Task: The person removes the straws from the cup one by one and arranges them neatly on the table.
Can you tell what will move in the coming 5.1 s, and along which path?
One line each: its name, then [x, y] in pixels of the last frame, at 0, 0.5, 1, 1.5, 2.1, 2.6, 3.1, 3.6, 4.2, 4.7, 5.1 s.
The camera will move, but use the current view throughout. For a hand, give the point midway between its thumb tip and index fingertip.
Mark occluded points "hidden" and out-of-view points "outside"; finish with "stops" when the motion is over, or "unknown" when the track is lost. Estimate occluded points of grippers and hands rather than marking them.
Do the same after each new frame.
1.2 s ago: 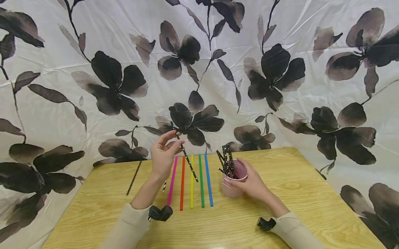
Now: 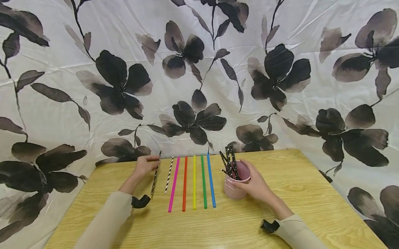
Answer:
left hand: [155, 159] [155, 163] [155, 166] [156, 165] [157, 164] [157, 164] [156, 161] [168, 153] [199, 165] [217, 172] [223, 171]

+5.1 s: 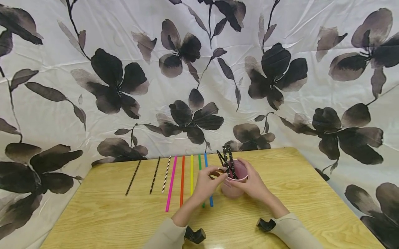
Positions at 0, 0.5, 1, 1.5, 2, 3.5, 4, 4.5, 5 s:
black polka-dot straw: [225, 174] [225, 173] [219, 158] [205, 157] [172, 157] [148, 172] stops
left hand: [220, 171] [221, 172] [213, 154] [193, 140] [166, 141] [147, 158] [147, 160] stops

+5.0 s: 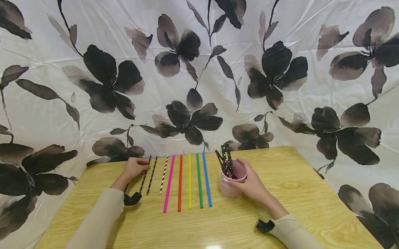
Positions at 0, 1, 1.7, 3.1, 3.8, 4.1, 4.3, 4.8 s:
black patterned straw: hidden hidden hidden [224, 166] [224, 166] [220, 162] [216, 156] [186, 143]
left hand: [145, 164] [145, 165] [144, 164] [208, 161] [216, 158] [210, 154] [204, 146] [173, 132]

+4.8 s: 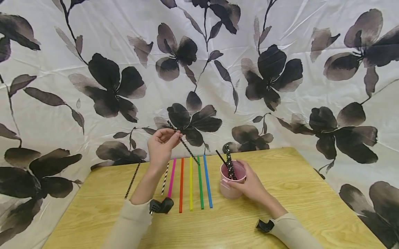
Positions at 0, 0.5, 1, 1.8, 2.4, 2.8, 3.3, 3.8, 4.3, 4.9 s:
black patterned straw: [184, 143] [150, 155] [140, 165] [138, 178] [139, 178] stops
left hand: [172, 133] [145, 138] [139, 149] [139, 160] [139, 164] [142, 165] stops

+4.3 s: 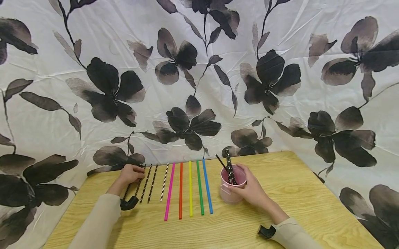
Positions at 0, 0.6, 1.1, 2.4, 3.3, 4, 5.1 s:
left hand: [141, 172] [141, 172] [141, 173] [141, 172] [148, 165] [192, 174] [215, 161]

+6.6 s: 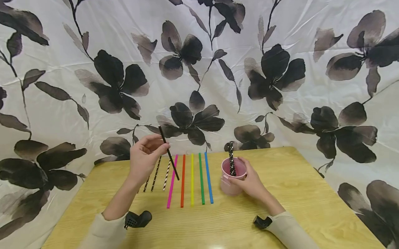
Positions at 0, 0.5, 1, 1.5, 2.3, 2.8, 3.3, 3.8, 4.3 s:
plain black straw: [170, 153] [153, 183] [154, 208] [151, 219] [154, 223] [156, 227] stops
left hand: [160, 142] [145, 166] [152, 188] [152, 199] [156, 204] [158, 208] [159, 208] [159, 208] [155, 199]

